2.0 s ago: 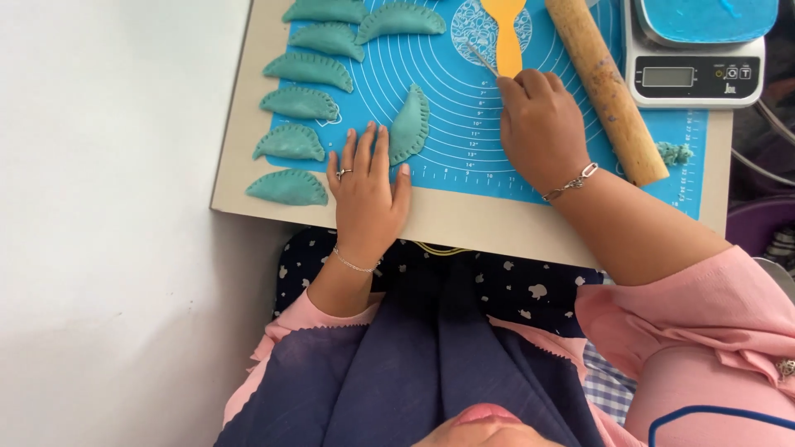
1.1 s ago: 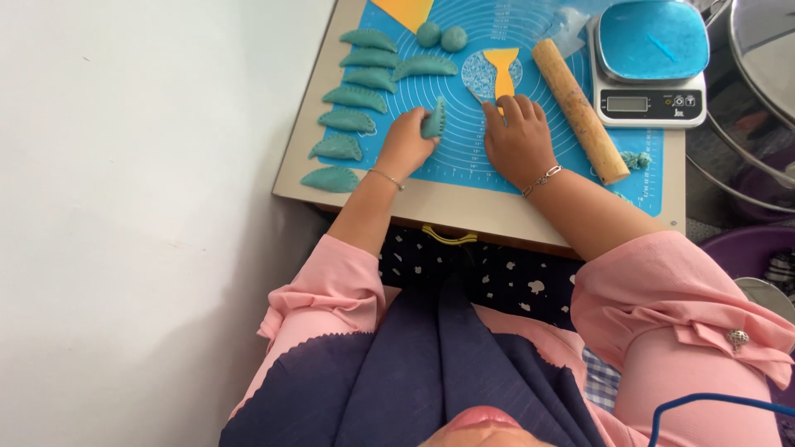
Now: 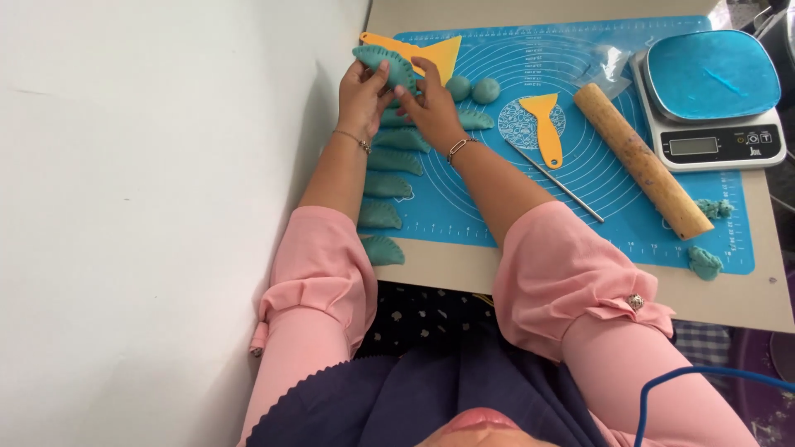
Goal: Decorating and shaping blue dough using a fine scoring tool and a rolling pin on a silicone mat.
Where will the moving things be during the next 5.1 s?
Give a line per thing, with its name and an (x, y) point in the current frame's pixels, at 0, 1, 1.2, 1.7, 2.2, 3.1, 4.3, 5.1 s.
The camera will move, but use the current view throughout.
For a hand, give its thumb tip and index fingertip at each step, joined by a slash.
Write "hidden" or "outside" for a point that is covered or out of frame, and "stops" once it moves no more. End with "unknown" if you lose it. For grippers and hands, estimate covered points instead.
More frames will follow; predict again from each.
blue crimped dumpling: (388, 66) (391, 67) (401, 65) (438, 132) (448, 148) (443, 108) (438, 101) (446, 87)
blue dough ball: (458, 88) (458, 88) (458, 88) (458, 88) (458, 88) (458, 88) (446, 86) (499, 60)
left hand: (386, 60)/(385, 56) (385, 69)/(378, 63) (394, 69)/(388, 63) (424, 134)/(420, 124) (424, 140)/(421, 131) (414, 98)/(413, 89) (424, 97)/(418, 82) (428, 88)/(424, 68)
right hand: (395, 88)/(407, 63) (413, 81)/(412, 67) (430, 60)/(432, 53) (459, 134)/(461, 119) (466, 145)/(465, 133) (473, 104)/(467, 94) (443, 95)/(436, 83) (440, 88)/(438, 74)

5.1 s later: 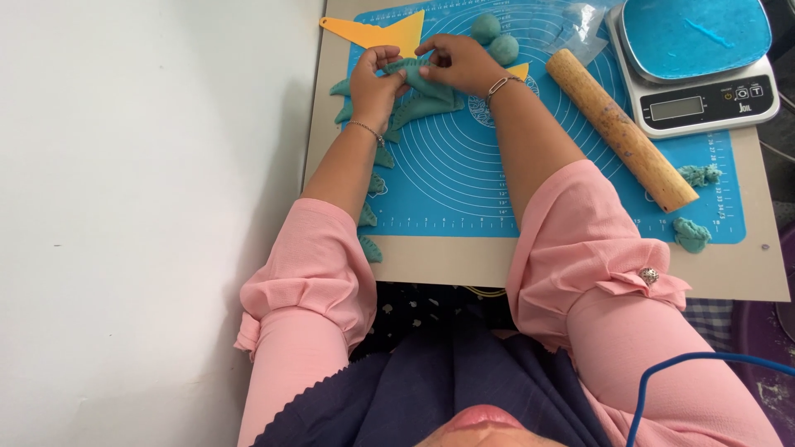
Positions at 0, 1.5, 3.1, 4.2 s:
blue dough ball: (503, 48) (503, 48) hidden (545, 74)
left hand: (405, 72)/(399, 50) (468, 126)/(431, 100) (483, 114)/(456, 86) (531, 181)/(546, 145)

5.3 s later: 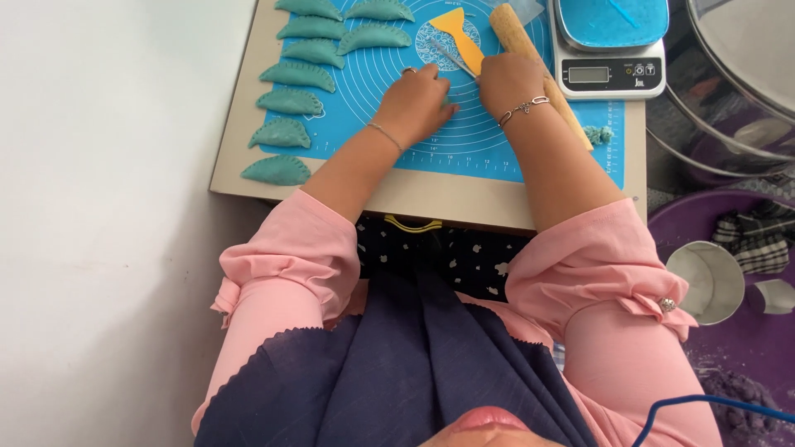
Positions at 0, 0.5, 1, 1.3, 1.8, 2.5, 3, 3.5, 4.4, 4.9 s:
thin metal scoring rod: (462, 66) (470, 38) (462, 51) (462, 51) (462, 51) (462, 51) (462, 44) (453, 51) (440, 41) (424, 24)
small yellow spatula scraper: (462, 40) (474, 20) (481, 32) stops
left hand: (457, 107)/(441, 97) (465, 112)/(445, 108) (450, 98)/(453, 105) (445, 94)/(453, 89) (445, 100)/(443, 90) (441, 111)/(429, 101) (442, 123)/(440, 93) (439, 128)/(445, 96) (455, 124)/(441, 102) (458, 128)/(440, 106)
right hand: (483, 76)/(494, 78) (505, 68)/(501, 59) (469, 83)/(467, 74) (446, 58)/(464, 92) (435, 112)/(464, 114) (445, 113)/(471, 108) (484, 63)/(492, 57) (489, 66)/(491, 60) (471, 57)/(487, 57) (466, 56)/(484, 63)

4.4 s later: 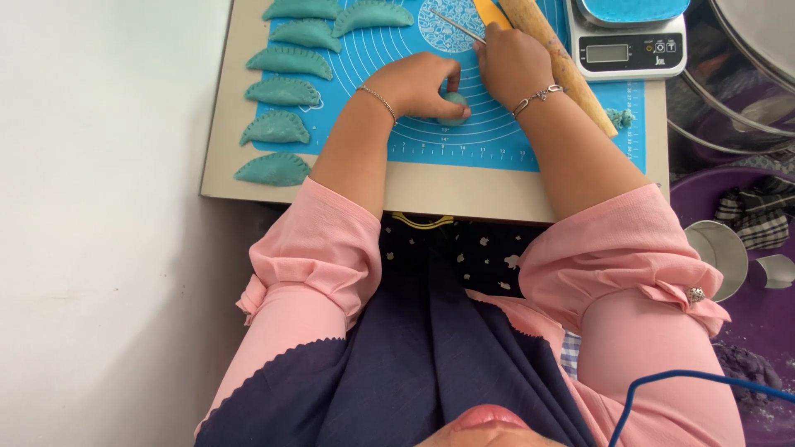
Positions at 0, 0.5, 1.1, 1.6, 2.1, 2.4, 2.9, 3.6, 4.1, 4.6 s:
thin metal scoring rod: (465, 30) (450, 11) (450, 47) (455, 61) (479, 93) (475, 103) (473, 110) (474, 108) (478, 118) (474, 110)
left hand: (467, 118)/(450, 94) (470, 121)/(448, 98) (464, 47)/(444, 46) (443, 71)/(425, 89) (429, 102)/(422, 116) (430, 106)/(417, 121) (432, 102)/(418, 117) (434, 87)/(415, 102) (434, 98)/(417, 113) (437, 89)/(415, 110)
right hand: (478, 41)/(494, 42) (474, 41)/(492, 49) (489, 65)/(485, 64) (480, 77)/(475, 89) (477, 105)/(476, 109) (481, 113)/(489, 114) (480, 111)/(496, 120) (491, 97)/(492, 119) (480, 120)/(496, 115) (489, 98)/(495, 117)

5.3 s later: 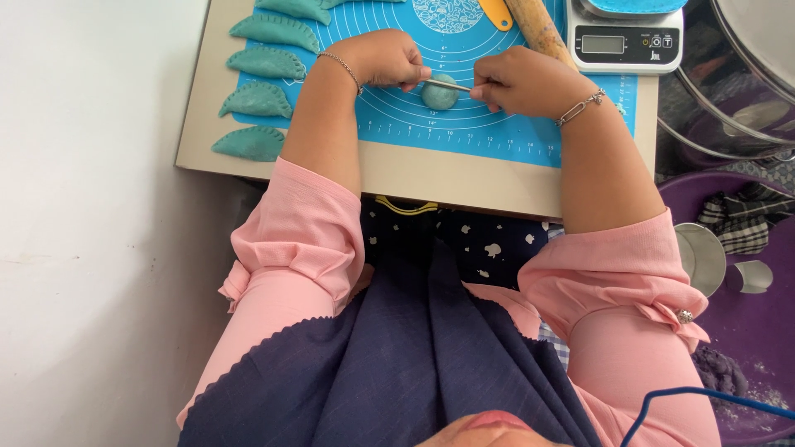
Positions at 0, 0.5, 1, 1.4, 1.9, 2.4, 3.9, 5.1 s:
right hand: (472, 92)/(491, 102) (470, 96)/(486, 98) (468, 88)/(485, 108) (465, 89)/(482, 108) (465, 91)/(469, 111) (462, 79)/(484, 107) (471, 87)/(475, 101) (461, 104)/(477, 103)

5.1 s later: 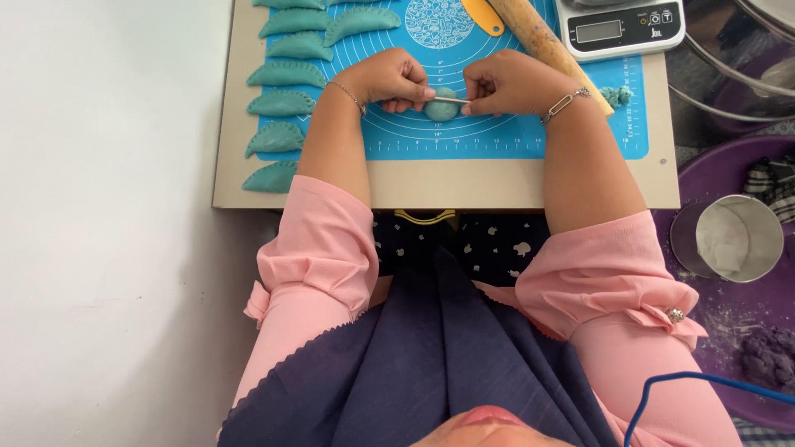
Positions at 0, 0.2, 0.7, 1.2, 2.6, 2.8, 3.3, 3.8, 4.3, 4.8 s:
left hand: (434, 95)/(417, 107) (431, 91)/(413, 108) (432, 98)/(416, 109) (434, 102)/(417, 114) (431, 114)/(411, 127) (433, 95)/(413, 115) (435, 85)/(415, 105) (432, 100)/(413, 118) (429, 119)/(410, 129) (430, 120)/(409, 132)
right hand: (464, 111)/(479, 107) (466, 96)/(476, 112) (464, 104)/(474, 102) (463, 105)/(478, 111) (462, 115)/(479, 114) (462, 95)/(474, 104) (464, 89)/(489, 93) (467, 82)/(478, 103) (465, 109)/(474, 106) (466, 114)/(477, 112)

